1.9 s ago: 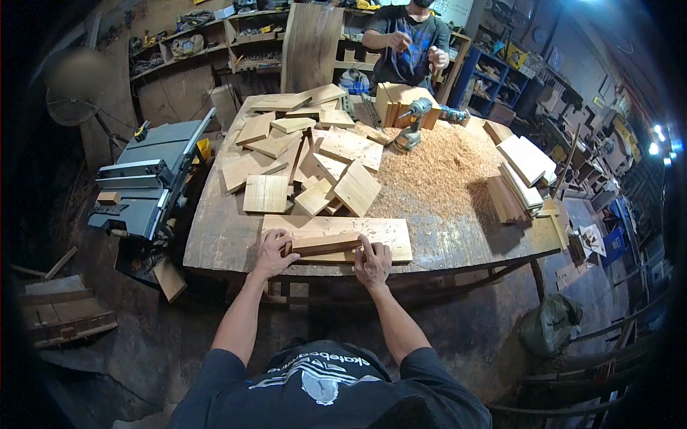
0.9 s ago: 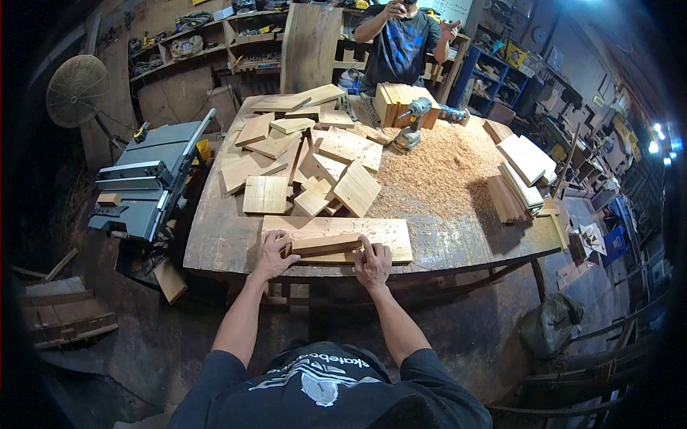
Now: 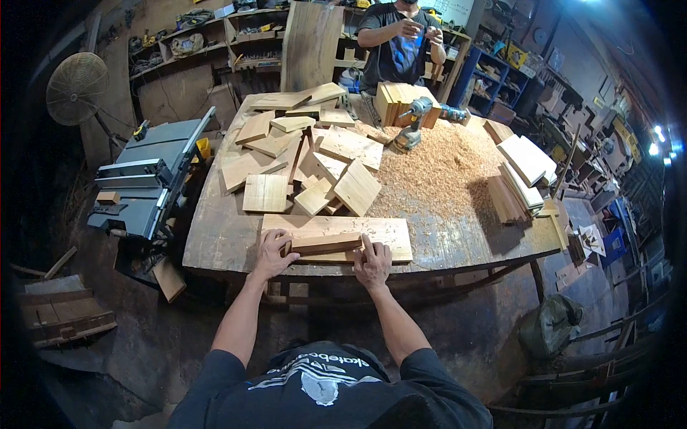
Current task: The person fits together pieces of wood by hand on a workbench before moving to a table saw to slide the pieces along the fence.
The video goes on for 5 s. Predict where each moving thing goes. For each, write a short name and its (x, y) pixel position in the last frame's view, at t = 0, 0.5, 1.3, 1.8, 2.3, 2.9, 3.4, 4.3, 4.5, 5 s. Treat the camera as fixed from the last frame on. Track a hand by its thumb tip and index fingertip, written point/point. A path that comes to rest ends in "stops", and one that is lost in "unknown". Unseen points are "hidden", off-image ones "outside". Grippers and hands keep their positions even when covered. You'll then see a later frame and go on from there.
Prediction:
left hand: (297, 258)/(290, 240) (295, 249)/(291, 236) (293, 242)/(290, 237) stops

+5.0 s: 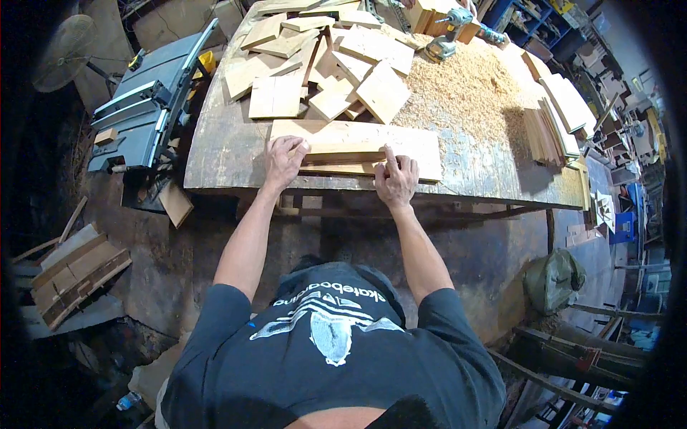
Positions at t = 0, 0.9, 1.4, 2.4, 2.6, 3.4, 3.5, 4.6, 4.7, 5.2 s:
narrow wooden block: (345, 152) (344, 151) (343, 152) (345, 151) (344, 150) (354, 160) stops
left hand: (308, 146)/(301, 142) (308, 146)/(301, 142) (302, 148)/(292, 132) (332, 178)/(312, 141) (322, 171)/(297, 140) (334, 174)/(325, 160) (341, 178)/(332, 162) (336, 185)/(339, 165) (338, 183)/(337, 163) (335, 178)/(326, 162)
right hand: (382, 165)/(385, 145) (383, 165)/(387, 146) (383, 166)/(395, 142) (363, 177)/(376, 143) (371, 167)/(391, 135) (374, 161)/(376, 160) (367, 162)/(369, 165) (353, 171)/(360, 175) (354, 180)/(360, 182) (352, 226)/(354, 227)

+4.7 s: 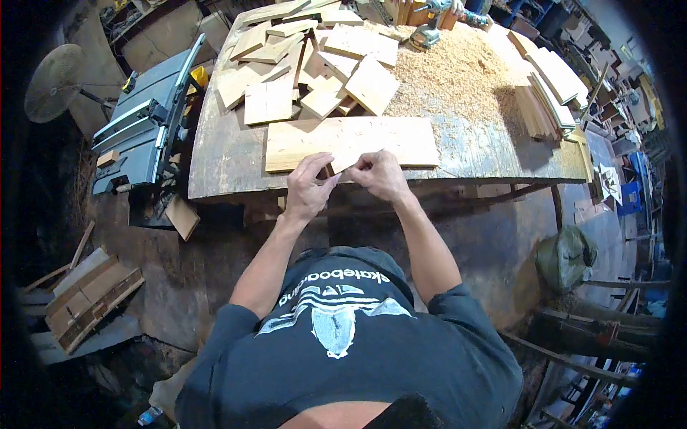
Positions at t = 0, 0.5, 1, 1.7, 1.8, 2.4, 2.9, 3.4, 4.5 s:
narrow wooden block: (349, 157) (351, 155) (344, 149) (342, 144) stops
left hand: (335, 176)/(332, 157) (332, 171)/(322, 157) (311, 156)/(306, 145) (328, 176)/(299, 143) (328, 176)/(300, 142) (327, 175)/(312, 140) (367, 395)/(385, 387) (338, 415)/(357, 396) (381, 231)/(387, 244)
right hand: (350, 171)/(357, 173) (355, 218)/(358, 220) (362, 214)/(363, 209) (369, 171)/(376, 136) (368, 171)/(376, 133) (371, 167)/(374, 130) (391, 190)/(402, 161) (395, 189)/(396, 175) (410, 137)/(412, 131)

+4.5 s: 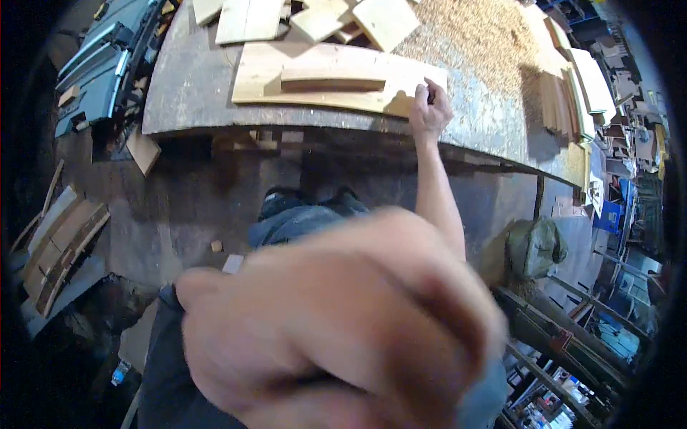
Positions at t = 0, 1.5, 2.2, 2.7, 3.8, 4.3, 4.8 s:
left hand: (433, 410)/(422, 382) (309, 118)/(300, 68) (305, 113)/(297, 63) (304, 113)/(300, 62) (196, 216)/(195, 198) (156, 205)/(155, 187) (170, 211)/(171, 194)
right hand: (422, 87)/(426, 81) (356, 117)/(361, 69) (347, 116)/(363, 66) (342, 115)/(363, 68) (335, 79)/(335, 63) (286, 109)/(295, 65) (288, 101)/(298, 66)

